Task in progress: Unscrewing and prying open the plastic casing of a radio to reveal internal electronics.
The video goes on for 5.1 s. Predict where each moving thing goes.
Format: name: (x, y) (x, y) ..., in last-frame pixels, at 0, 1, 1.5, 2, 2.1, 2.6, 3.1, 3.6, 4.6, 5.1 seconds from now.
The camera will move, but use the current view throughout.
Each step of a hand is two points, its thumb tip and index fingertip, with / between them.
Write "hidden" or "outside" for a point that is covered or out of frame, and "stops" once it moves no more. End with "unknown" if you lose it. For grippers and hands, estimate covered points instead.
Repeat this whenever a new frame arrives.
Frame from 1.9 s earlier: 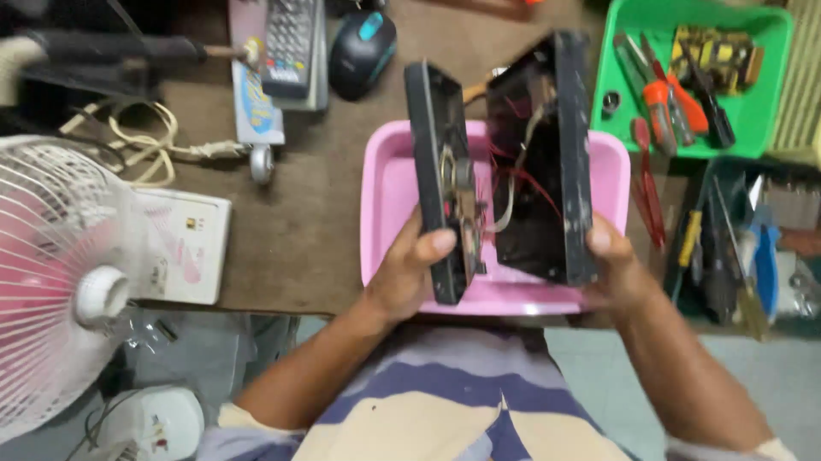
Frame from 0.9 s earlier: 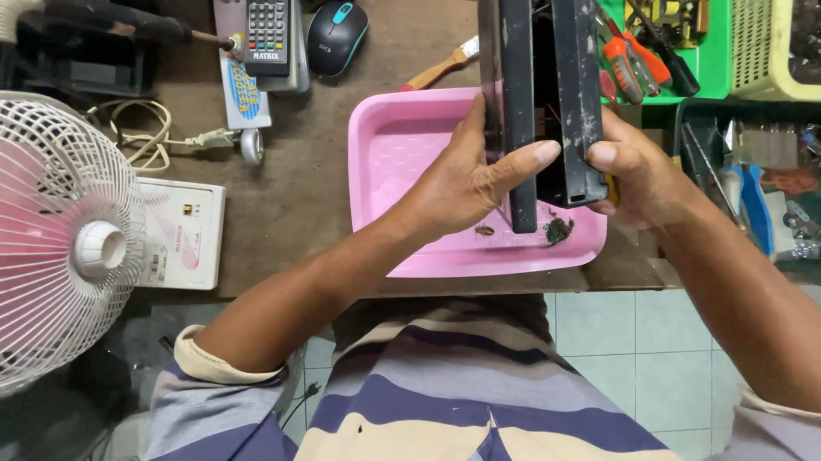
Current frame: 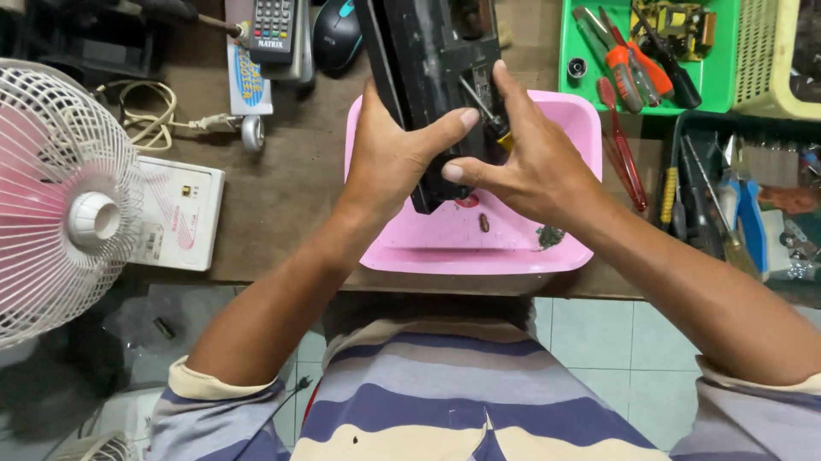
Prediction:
black radio front casing with speaker and circuit board: (389, 77) (394, 83) (406, 99) (211, 25) (206, 24) (290, 79) (221, 94) (276, 108) (245, 108) (280, 97)
black radio back cover: (446, 90) (471, 94) (488, 60) outside outside (374, 72) (317, 77) (339, 82) (307, 60) (348, 75)
yellow-handled screwdriver: (494, 125) (631, 160) (665, 138) (436, 75) (464, 90) (592, 161) (442, 59) (554, 129) (513, 112) (456, 179)
wooden paintbrush with red tip: (440, 56) (440, 56) (440, 56) (440, 56) (440, 56) (440, 56) (470, 93) (508, 139) (463, 126) (407, 200)
left hand: (471, 112)/(440, 69) (454, 125)/(439, 91) (449, 31)/outside (271, 15)/outside (272, 23)/outside (366, 110)/(334, 50) (328, 146)/(277, 83) (360, 133)/(309, 89) (305, 104)/(281, 63) (340, 103)/(317, 64)
right hand: (444, 168)/(498, 61) (615, 179)/(624, 169) (654, 154)/(657, 114) (455, 75)/(443, 63) (482, 90)/(467, 79) (591, 178)/(603, 160) (455, 61)/(446, 57) (519, 159)/(515, 153) (474, 115)/(474, 105) (423, 195)/(428, 197)

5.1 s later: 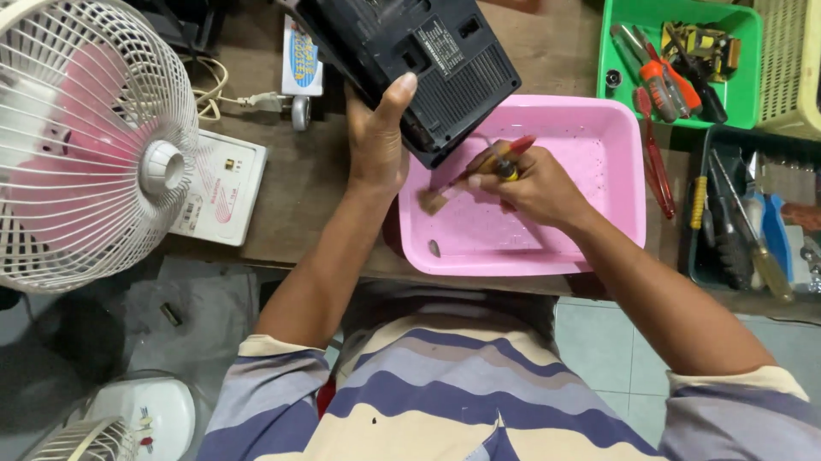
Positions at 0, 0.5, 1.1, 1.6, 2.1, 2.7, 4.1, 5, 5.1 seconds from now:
black radio front casing with speaker and circuit board: (349, 70) (371, 63) (394, 92) (401, 61) (401, 50) (359, 102) (391, 79) (461, 128) (459, 121)
black radio back cover: (417, 54) (441, 54) (467, 77) (466, 46) (473, 38) (424, 103) (460, 88) (527, 117) (524, 115)
yellow-handled screwdriver: (505, 166) outside (775, 166) (771, 166) (702, 199) outside (649, 164) (650, 172) (650, 172)
wooden paintbrush with red tip: (475, 172) (766, 271) (771, 139) (756, 152) (703, 188) outside (523, 30) stops
left hand: (409, 79)/(385, 43) (428, 81)/(394, 44) (457, 138)/(432, 97) (458, 101)/(437, 61) (458, 91)/(444, 50) (410, 153)/(401, 107) (449, 124)/(429, 79) (520, 146)/(490, 103) (500, 124)/(488, 96)
right hand: (471, 180)/(475, 183) (768, 273)/(757, 280) (744, 152)/(757, 145) (731, 156)/(747, 184) (677, 200)/(688, 223) outside (645, 170)/(645, 164) (500, 183)/(576, 83) (487, 193)/(571, 87)

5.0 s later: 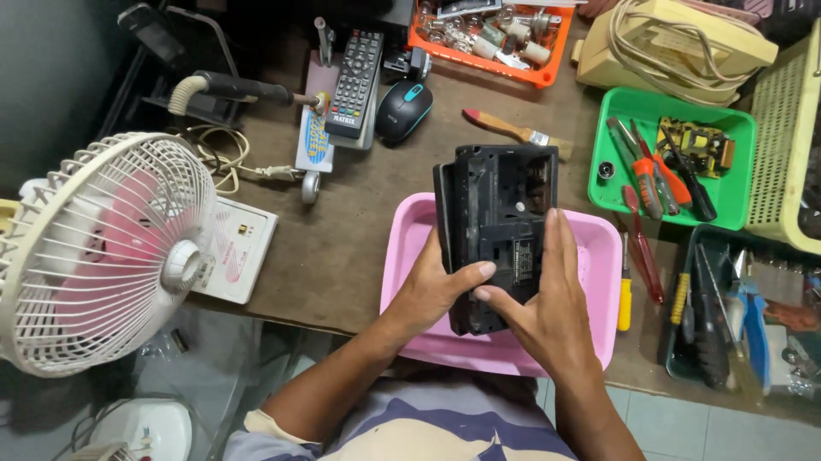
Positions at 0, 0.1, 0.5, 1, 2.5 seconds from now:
black radio front casing with speaker and circuit board: (446, 237) (445, 231) (449, 230) (463, 249) (554, 278)
black radio back cover: (507, 233) (504, 231) (504, 235) (521, 248) (618, 299)
left hand: (496, 264)/(476, 213) (479, 244)/(474, 207) (457, 235)/(465, 201) (439, 234)/(454, 212) (599, 318)/(591, 267)
right hand: (478, 288)/(554, 206) (465, 297)/(550, 207) (472, 301)/(552, 206) (518, 311)/(565, 213) (593, 364)/(687, 290)

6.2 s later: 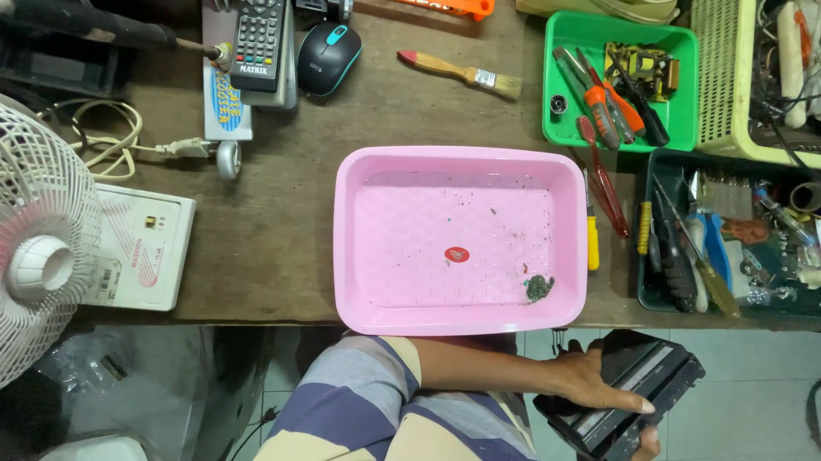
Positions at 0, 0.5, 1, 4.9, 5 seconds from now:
black radio front casing with speaker and circuit board: (613, 384) (624, 385) (627, 389) (637, 397) (635, 398)
black radio back cover: hidden hidden (676, 406) (685, 428) (685, 423)
left hand: (650, 401)/(614, 358) (653, 393)/(645, 372) (643, 383)/(617, 374) (651, 376)/(639, 391) (658, 386)/(641, 390)

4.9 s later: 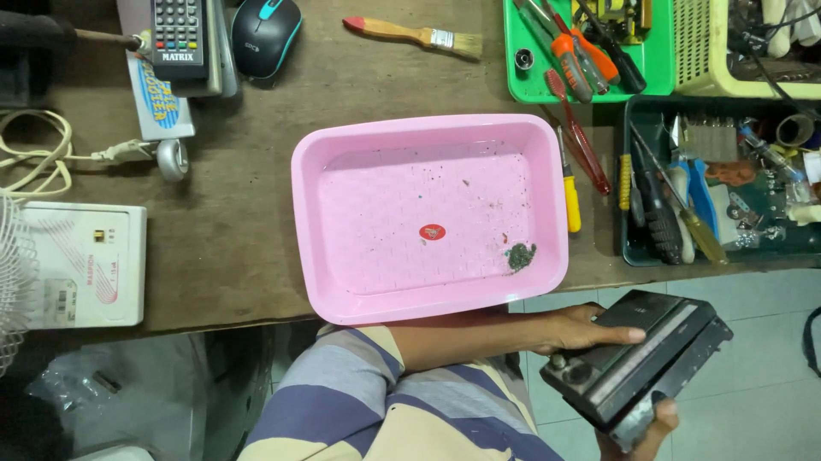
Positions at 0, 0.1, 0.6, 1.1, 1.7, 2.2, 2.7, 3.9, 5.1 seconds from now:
black radio front casing with speaker and circuit board: (626, 352) (623, 353) (627, 354) (646, 344) (623, 310) (661, 299) (651, 261) (337, 144) (306, 165)
black radio back cover: (673, 378) (673, 372) (680, 381) (697, 396) (723, 400) (803, 412) outside (506, 84) (499, 133)
left hand: (638, 330)/(628, 345) (644, 340)/(630, 344) (641, 347)/(624, 331) (660, 301)/(648, 334) (627, 275)/(651, 324) (657, 252)/(711, 312) (656, 219)/(740, 249) (320, 134)/(381, 140) (204, 101)/(318, 95)
right hand: (688, 413)/(649, 360) (675, 398)/(647, 360) (682, 408)/(650, 363) outside/(640, 418) outside/(686, 347) outside outside outside/(552, 21) (565, 133)/(516, 116)

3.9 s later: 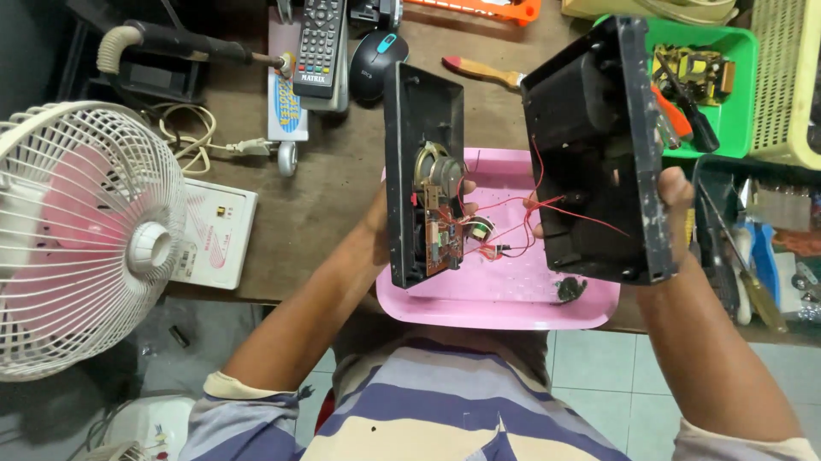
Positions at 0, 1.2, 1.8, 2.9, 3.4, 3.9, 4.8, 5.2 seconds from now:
black radio front casing with speaker and circuit board: (426, 173) (409, 191) (401, 186) (399, 187) (400, 187) (373, 175) (372, 210) (392, 199)
black radio back cover: (597, 154) (575, 185) (564, 189) (561, 187) (563, 185) (524, 143) (465, 181) (547, 190)
left hand: (414, 163)/(463, 174) (345, 133)/(426, 135) (352, 131)/(409, 137) (367, 134)/(380, 155) (370, 139)/(381, 144) (328, 130)/(340, 135) (347, 147)/(357, 156) (356, 150)/(362, 155)
right hand: (818, 119)/(644, 108) (638, 195)/(593, 172) (606, 189)/(587, 171) (598, 191)/(587, 168) (606, 188)/(604, 151) (572, 105)/(591, 124) (463, 232)/(485, 176) (563, 203)/(580, 157)

